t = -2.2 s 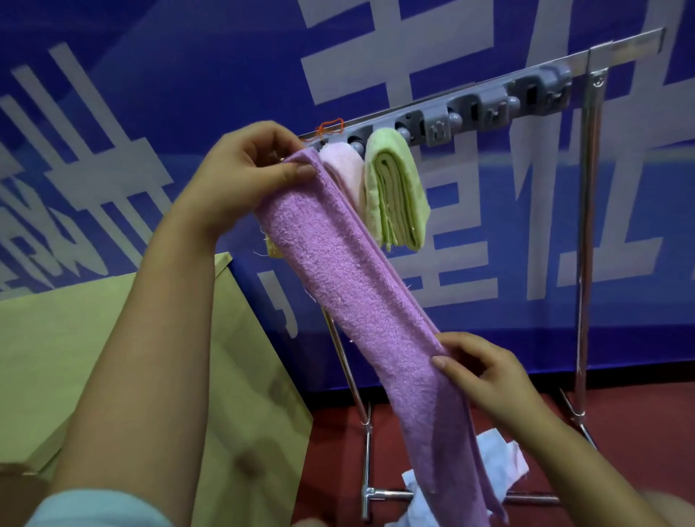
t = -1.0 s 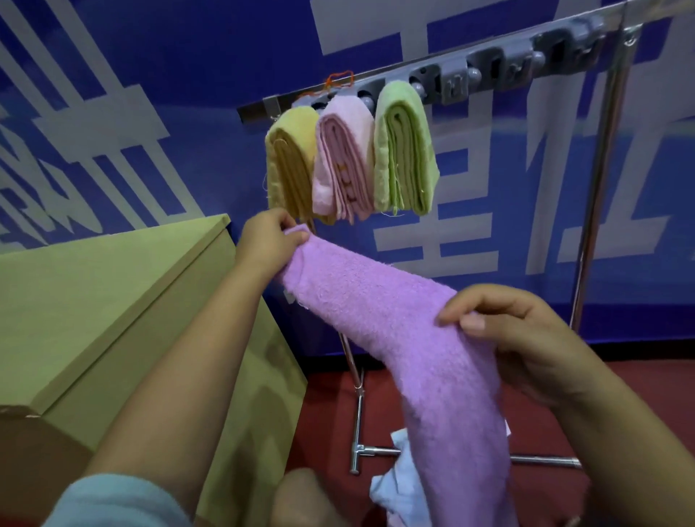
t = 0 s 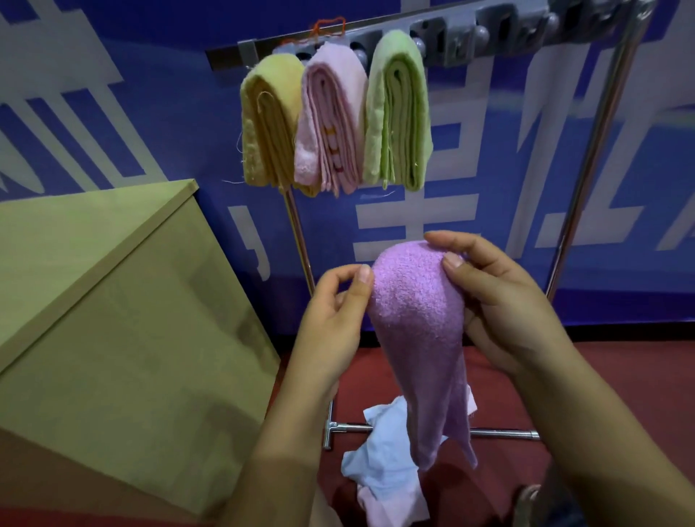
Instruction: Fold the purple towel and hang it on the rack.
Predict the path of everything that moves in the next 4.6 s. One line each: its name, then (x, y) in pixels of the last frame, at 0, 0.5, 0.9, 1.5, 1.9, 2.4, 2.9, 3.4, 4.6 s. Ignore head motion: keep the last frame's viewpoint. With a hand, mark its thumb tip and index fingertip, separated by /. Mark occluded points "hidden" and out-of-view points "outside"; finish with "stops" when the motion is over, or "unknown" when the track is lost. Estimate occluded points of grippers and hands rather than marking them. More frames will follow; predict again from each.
purple towel: (421, 331) (404, 358) (397, 345) (409, 355) (394, 336) (419, 360) (401, 337) (392, 352) (399, 303)
left hand: (374, 271)/(381, 271) (368, 274)/(337, 220) (358, 269)/(344, 235) (397, 235)/(363, 187) (368, 227)/(347, 181) (379, 264)/(364, 217) (382, 246)/(362, 198) (357, 250)/(335, 204) (383, 188)/(351, 143)
right hand: (439, 260)/(426, 243) (428, 280)/(409, 263) (428, 262)/(410, 243) (438, 272)/(445, 207) (430, 257)/(421, 205) (410, 266)/(422, 215) (451, 267)/(457, 263) (414, 238)/(428, 254) (440, 224)/(504, 100)

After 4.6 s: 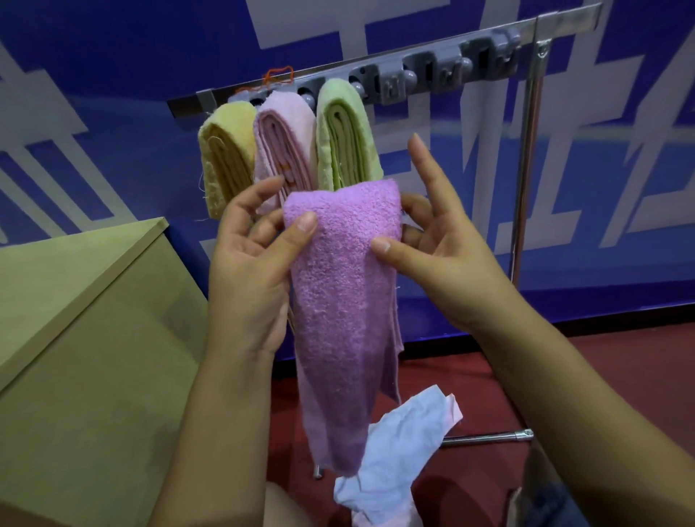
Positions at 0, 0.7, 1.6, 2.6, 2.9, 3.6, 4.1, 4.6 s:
purple towel: (342, 315) (368, 315) (372, 340) (360, 336) (374, 319) (410, 161) (382, 83) (370, 49)
left hand: (316, 217)/(287, 181) (329, 231)/(294, 199) (331, 233)/(306, 224) (334, 216)/(314, 199) (326, 195)/(318, 195) (411, 153)/(387, 93) (381, 75)/(363, 32) (372, 30)/outside
right hand: (372, 244)/(411, 139) (380, 225)/(373, 170) (362, 251)/(355, 226) (359, 253)/(330, 249) (365, 193)/(341, 192) (410, 31)/(400, 6) outside outside

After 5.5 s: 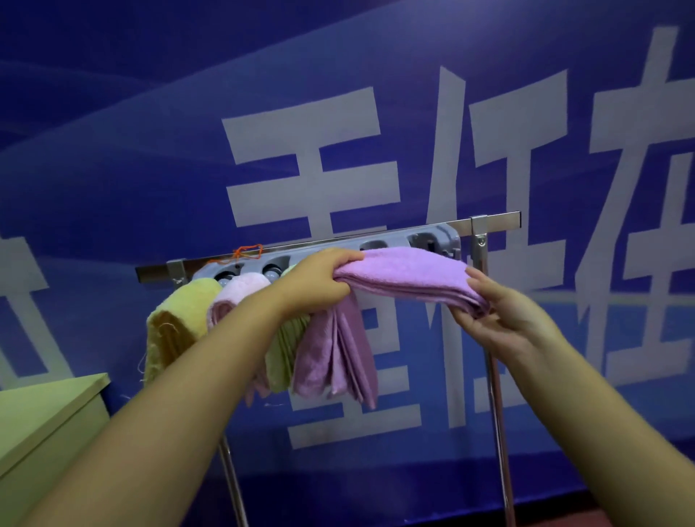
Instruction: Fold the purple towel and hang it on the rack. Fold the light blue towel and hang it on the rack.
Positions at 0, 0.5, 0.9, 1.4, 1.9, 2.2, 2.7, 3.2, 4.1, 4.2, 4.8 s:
purple towel: (358, 288) (352, 321) (363, 321) (361, 317) (365, 306) stops
left hand: (339, 286)/(364, 257) (342, 282)/(369, 259) (327, 303)/(368, 322) (326, 335)/(370, 332) (313, 410)/(344, 401) outside outside outside outside outside (343, 462)/(349, 463)
right hand: (462, 282)/(456, 270) (389, 366)/(378, 357) (385, 301)/(362, 305) (347, 354)/(359, 320) (353, 420)/(364, 374) outside outside outside outside outside (394, 470)/(389, 489)

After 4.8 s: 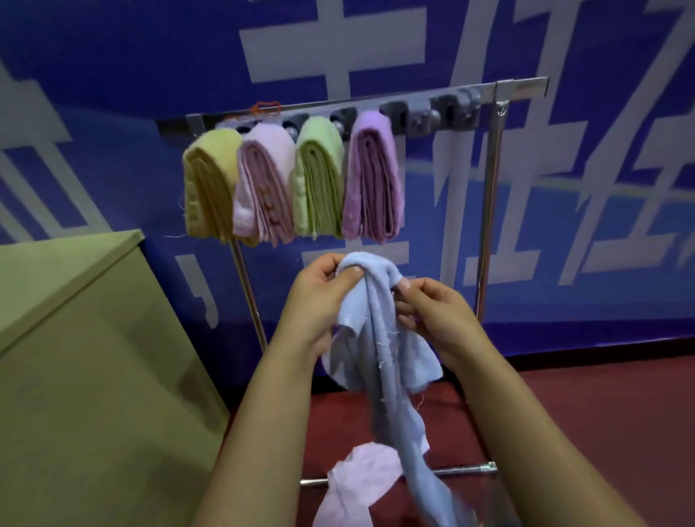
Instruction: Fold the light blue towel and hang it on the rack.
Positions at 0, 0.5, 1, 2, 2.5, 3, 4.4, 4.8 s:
light blue towel: (382, 353) (335, 347) (326, 378) (322, 370) (350, 390) (371, 362) (370, 366) (347, 363)
left hand: (357, 267)/(363, 267) (315, 242)/(327, 228) (294, 290)/(278, 296) (296, 291)/(292, 301) (347, 294)/(349, 278) (355, 259)/(354, 266) (258, 303)/(267, 307) (262, 301)/(263, 298)
right hand: (396, 279)/(391, 292) (357, 318)/(357, 309) (370, 287)/(371, 285) (395, 283)/(390, 276) (341, 300)/(350, 293) (390, 329)/(384, 303) (488, 247)/(475, 255) (445, 278)/(433, 279)

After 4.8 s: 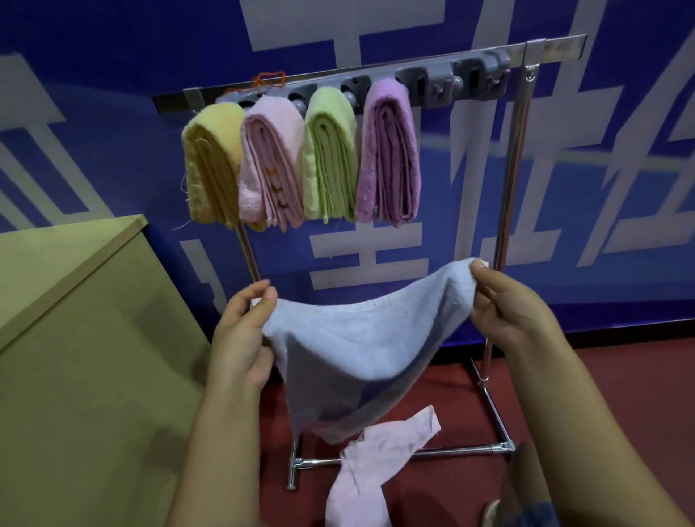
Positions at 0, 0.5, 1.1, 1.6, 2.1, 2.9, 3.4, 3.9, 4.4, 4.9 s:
light blue towel: (364, 353) (388, 376) (382, 400) (377, 372) (379, 359) (382, 359) (381, 372) (380, 380) (396, 390) (380, 378)
left hand: (273, 291)/(275, 287) (365, 302)/(379, 288) (383, 295)/(379, 294) (360, 323)/(328, 276) (318, 281)/(319, 281) (288, 231)/(292, 262) (326, 254)/(327, 287) (366, 260)/(384, 280) (357, 266)/(382, 282) (339, 293)/(336, 264)
right hand: (470, 263)/(457, 265) (399, 274)/(392, 277) (393, 287)/(375, 291) (401, 271)/(391, 278) (435, 246)/(427, 258) (459, 228)/(464, 244) (415, 244)/(415, 262) (375, 277)/(376, 272) (367, 285)/(371, 273) (392, 279)/(383, 275)

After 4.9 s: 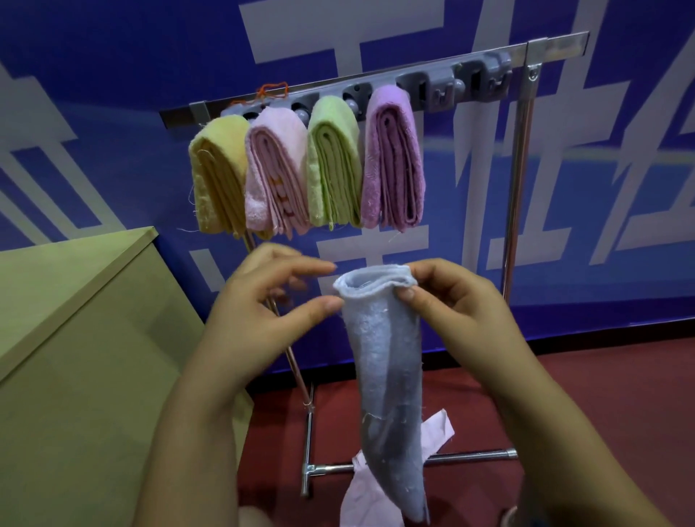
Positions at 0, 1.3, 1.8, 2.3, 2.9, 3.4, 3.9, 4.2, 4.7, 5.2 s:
light blue towel: (389, 386) (379, 392) (395, 404) (380, 354) (358, 356) (376, 335) (381, 309) (376, 317) (378, 311) (376, 305)
left hand: (345, 301)/(341, 273) (389, 289)/(394, 242) (380, 278)/(383, 258) (353, 196)/(356, 182) (349, 174)/(355, 156) (318, 166)/(316, 155) (376, 135)/(370, 135) (377, 131)/(371, 129) (322, 133)/(322, 135) (360, 120)/(366, 125)
right hand: (398, 285)/(389, 282) (371, 278)/(366, 267) (388, 277)/(372, 269) (381, 337)/(398, 344) (353, 365)/(352, 345) (430, 321)/(425, 295) (386, 355)/(373, 344) (365, 335)/(376, 325) (400, 323)/(404, 322) (377, 336)/(376, 332)

